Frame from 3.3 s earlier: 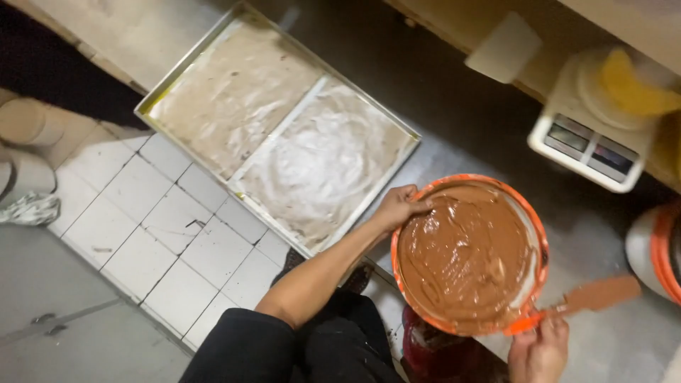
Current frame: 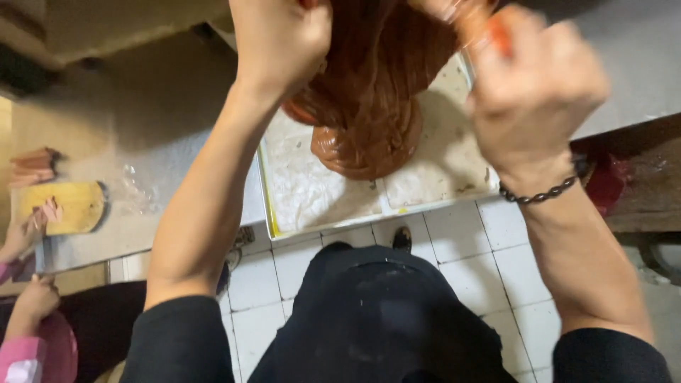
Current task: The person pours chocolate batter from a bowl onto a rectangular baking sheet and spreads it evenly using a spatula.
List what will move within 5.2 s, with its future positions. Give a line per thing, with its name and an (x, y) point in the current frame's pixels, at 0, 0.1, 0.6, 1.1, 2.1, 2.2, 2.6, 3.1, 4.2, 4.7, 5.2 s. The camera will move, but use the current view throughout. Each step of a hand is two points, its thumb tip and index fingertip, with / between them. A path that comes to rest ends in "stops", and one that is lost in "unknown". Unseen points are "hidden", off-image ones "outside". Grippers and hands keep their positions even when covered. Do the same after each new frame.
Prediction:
white mixing bowl with orange rim: (378, 43) (375, 53) outside (375, 42) (393, 25) (393, 21) (369, 39) (362, 86) (265, 109) (287, 114) (283, 141)
spatula with orange handle: (473, 21) (462, 26) (420, 43) (468, 20) (411, 108) (407, 115) (390, 140) hidden (337, 141) (362, 154) (388, 40)
left hand: (310, 21)/(298, 24) (315, 28)/(303, 31) (318, 13)/(308, 16) (322, 64)/(316, 54) (332, 81)/(320, 92) (338, 72)/(316, 97) (297, 90)/(287, 101) (323, 126)/(309, 153) (227, 153)/(213, 162) (241, 159)/(227, 162) (223, 165)/(209, 160)
right hand: (483, 12)/(467, 10) (461, 37)/(455, 48) (451, 41)/(458, 55) (478, 46)/(465, 32) (440, 92)/(439, 83) (422, 135)/(425, 146) (410, 162)/(403, 153) (432, 168)/(433, 169) (384, 168)/(376, 162) (405, 161)/(403, 163) (427, 56)/(423, 51)

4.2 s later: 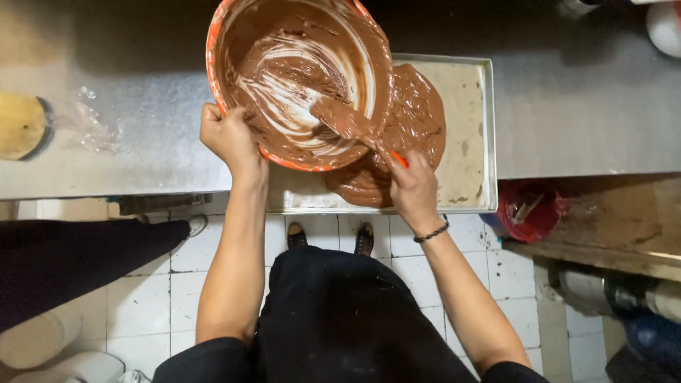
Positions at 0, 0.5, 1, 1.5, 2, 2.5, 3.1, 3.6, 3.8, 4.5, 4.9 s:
white mixing bowl with orange rim: (299, 77) (315, 87) (314, 119) (299, 87) (285, 101) (344, 103) (376, 69) (270, 76) (196, 85) (176, 119) (172, 90)
spatula with orange handle: (360, 131) (386, 152) (457, 45) (420, 115) (441, 102) (424, 87) (334, 149) (443, 62) (450, 134) (438, 158) (442, 121)
left hand: (244, 113)/(226, 120) (252, 123)/(236, 122) (244, 128)/(227, 118) (234, 91)/(208, 123) (211, 114)/(194, 112) (280, 91)/(251, 125) (290, 115)/(301, 143) (217, 121)/(202, 114) (144, 134)/(126, 104) (183, 181)/(176, 190) (113, 145)/(114, 163)
right hand: (401, 171)/(395, 163) (429, 170)/(424, 172) (490, 75)/(488, 68) (456, 99)/(445, 102) (475, 116)/(457, 112) (461, 102)/(438, 75) (353, 166)/(352, 181) (473, 115)/(466, 106) (470, 165)/(466, 155) (445, 178)/(437, 176) (462, 152)/(454, 148)

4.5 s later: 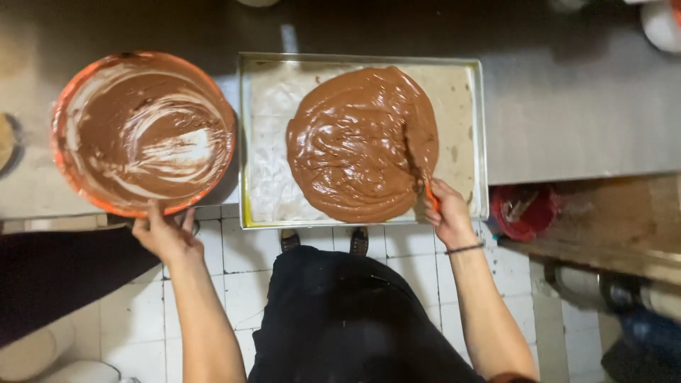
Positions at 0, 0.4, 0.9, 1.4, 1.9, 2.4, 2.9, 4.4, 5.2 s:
white mixing bowl with orange rim: (145, 134) (131, 109) (302, 149) (300, 62) (325, 55) (344, 17) (323, 26) (368, 87) (187, 113)
spatula with orange handle: (422, 165) (423, 130) (303, 82) (322, 116) outside (382, 15) (386, 47) (327, 138) (448, 92)
left hand: (154, 199)/(149, 208) (69, 170)/(72, 190) (238, 130)/(221, 141) (232, 136)/(223, 150) (206, 134)/(188, 164) (226, 132)/(208, 163) (232, 124)/(209, 157) (284, 126)/(261, 146) (181, 152)/(171, 141)
right hand: (430, 185)/(422, 183) (443, 162)/(436, 158) (332, 78)/(326, 79) (364, 145)/(355, 130) (421, 38)/(387, 5) (404, 43)/(401, 53) (430, 43)/(403, 31) (352, 166)/(354, 162) (459, 144)/(459, 134)

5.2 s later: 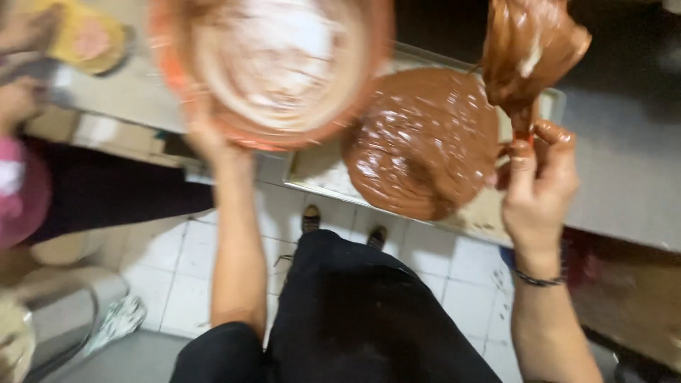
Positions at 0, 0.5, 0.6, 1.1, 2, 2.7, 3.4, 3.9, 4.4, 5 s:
white mixing bowl with orange rim: (271, 55) (238, 58) (240, 67) (237, 67) (335, 47) (336, 1) (273, 12) (338, 35) (352, 18) (348, 43)
spatula with orange handle: (526, 90) (475, 162) (465, 164) (446, 145) outside (283, 97) (372, 69) outside (402, 96) (340, 147)
left hand: (256, 87)/(249, 77) (201, 101)/(192, 102) (199, 105)/(199, 115) (177, 98)/(166, 88) (279, 14)/outside (222, 46)/(191, 14) (187, 73)/(135, 44) (288, 83)/(285, 18) (318, 93)/(331, 40) (272, 71)/(248, 42)
right hand: (520, 145)/(524, 136) (484, 196)/(479, 189) (480, 198)/(479, 188) (463, 167)/(456, 169) (447, 25)/outside (306, 134)/(297, 132) (400, 104)/(380, 92) (511, 49)/(504, 13) (435, 138)/(433, 126) (376, 166)/(368, 170)

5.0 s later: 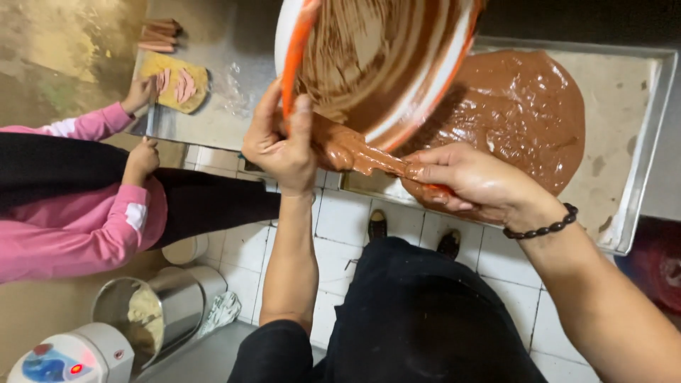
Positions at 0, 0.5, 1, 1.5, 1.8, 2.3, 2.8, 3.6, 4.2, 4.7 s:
white mixing bowl with orange rim: (375, 59) (257, 50) (262, 84) (290, 79) (291, 69) stops
spatula with orange handle: (372, 160) (581, 144) (540, 158) (532, 179) (552, 177) (581, 163) (557, 177) (596, 137) (467, 164) (477, 126)
left hand: (299, 100)/(276, 79) (208, 103)/(175, 89) (243, 141)/(232, 136) (255, 135)/(255, 126) (336, 156)/(341, 153) (351, 166)/(351, 162) (349, 193)/(347, 186) (358, 205)/(351, 203) (357, 200)/(354, 197) (356, 201)/(352, 197)
right hand: (409, 174)/(402, 179) (583, 182)/(592, 165) (552, 204)/(554, 199) (545, 210)/(550, 202) (560, 211)/(563, 206) (596, 199)/(595, 198) (579, 206)/(579, 198) (598, 171)/(598, 163) (478, 189)/(485, 182) (491, 156)/(502, 148)

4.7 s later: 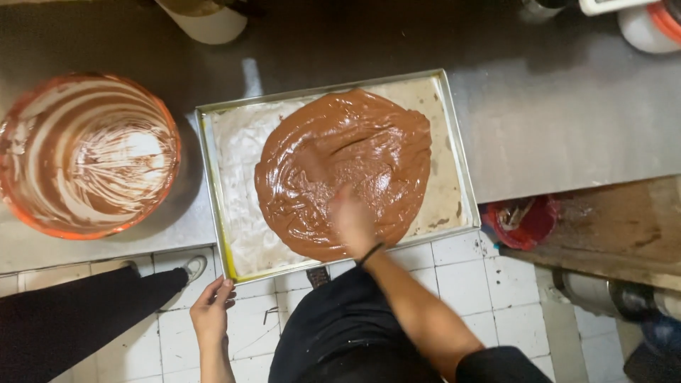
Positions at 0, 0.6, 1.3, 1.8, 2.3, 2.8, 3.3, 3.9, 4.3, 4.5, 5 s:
spatula with orange handle: (325, 176) (407, 129) (393, 162) (417, 115) (459, 90) (401, 156) (424, 112) (377, 175) (394, 202) (352, 199) (331, 158)
right hand: (345, 201)/(352, 190) (404, 155)/(409, 152) (400, 184)/(400, 174) (417, 139)/(420, 141) (464, 119)/(469, 114) (429, 172)/(432, 173) (427, 145)/(431, 143) (391, 199)/(394, 196) (398, 226)/(400, 220) (378, 217)/(381, 204) (355, 178)/(355, 173)

